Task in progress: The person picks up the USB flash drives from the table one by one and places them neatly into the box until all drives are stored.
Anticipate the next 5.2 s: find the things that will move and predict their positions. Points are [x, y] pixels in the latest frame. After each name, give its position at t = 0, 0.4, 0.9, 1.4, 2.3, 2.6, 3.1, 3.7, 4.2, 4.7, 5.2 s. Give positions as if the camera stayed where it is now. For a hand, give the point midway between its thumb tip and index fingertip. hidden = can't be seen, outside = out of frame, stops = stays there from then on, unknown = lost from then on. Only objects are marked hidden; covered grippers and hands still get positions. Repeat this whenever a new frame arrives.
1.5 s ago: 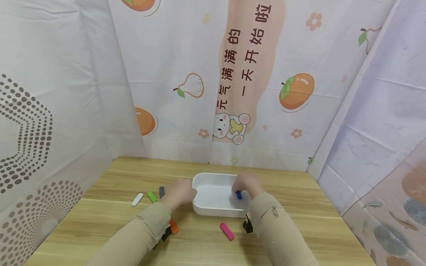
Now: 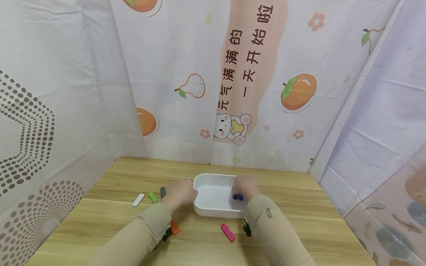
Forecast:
right hand: [238, 194] [238, 194] [238, 193] [239, 183] [251, 176] [255, 175] [260, 178] [265, 183] [268, 191] [272, 205] [277, 213]

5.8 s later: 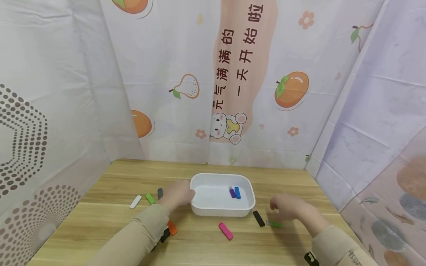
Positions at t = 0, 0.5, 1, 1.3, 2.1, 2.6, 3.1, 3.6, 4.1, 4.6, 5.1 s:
green USB flash drive: [274, 224] [274, 224] [273, 223] [272, 223] [271, 223] [270, 223] [269, 220] [271, 214] [271, 208] [270, 201] [267, 195]
right hand: [273, 217] [275, 222] [278, 227] [276, 228] [276, 227] [275, 227] [274, 224] [274, 218] [273, 213] [273, 205] [269, 201]

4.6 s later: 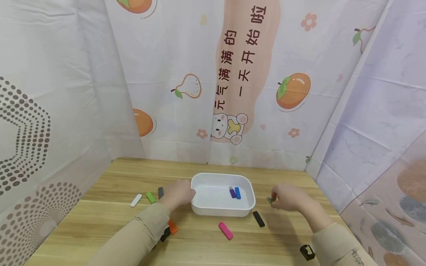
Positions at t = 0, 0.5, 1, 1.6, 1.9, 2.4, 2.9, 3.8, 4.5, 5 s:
green USB flash drive: [271, 201] [267, 195] [262, 192] [256, 187] [253, 182] [247, 178] [242, 177] [236, 180] [234, 186] [232, 191]
right hand: [274, 206] [270, 201] [263, 197] [255, 189] [251, 185] [246, 181] [241, 179] [234, 180] [233, 185] [231, 189]

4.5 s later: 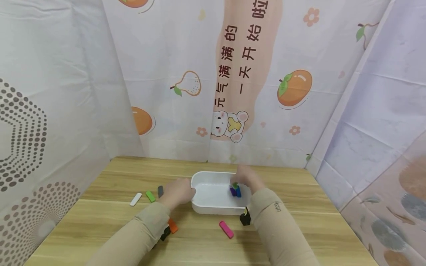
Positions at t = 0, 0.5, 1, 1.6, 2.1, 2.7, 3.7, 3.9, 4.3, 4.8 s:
green USB flash drive: [235, 185] [232, 189] stops
right hand: [233, 183] [232, 188] [230, 190] [230, 190] [230, 191] [231, 191] [233, 177] [236, 174] [244, 174] [255, 172]

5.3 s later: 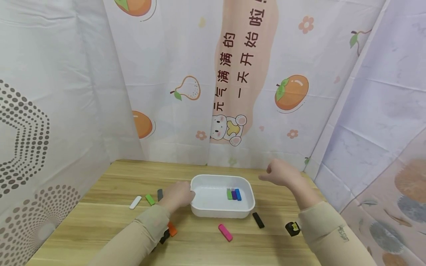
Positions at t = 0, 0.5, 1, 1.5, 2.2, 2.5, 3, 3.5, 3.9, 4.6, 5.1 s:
black USB flash drive: [258, 220] [258, 220] [258, 220] [258, 220] [258, 220] [258, 220] [258, 220] [258, 220] [259, 219] [262, 218] [264, 209]
right hand: [265, 181] [269, 185] [271, 190] [268, 199] [263, 210] [261, 213] [259, 217] [259, 220] [260, 220] [263, 220] [264, 212]

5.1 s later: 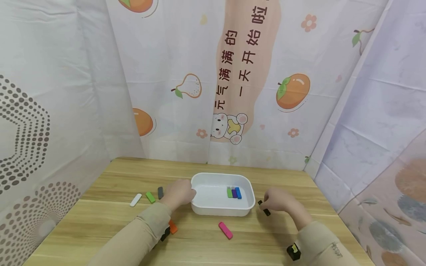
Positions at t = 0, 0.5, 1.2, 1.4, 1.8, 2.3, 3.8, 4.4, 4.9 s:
black USB flash drive: [264, 208] [264, 197] [258, 188] [257, 186] [252, 184] [244, 182] [224, 177] [224, 183] [223, 189]
right hand: [264, 210] [263, 199] [258, 189] [256, 188] [251, 186] [242, 183] [223, 178] [224, 184] [223, 188]

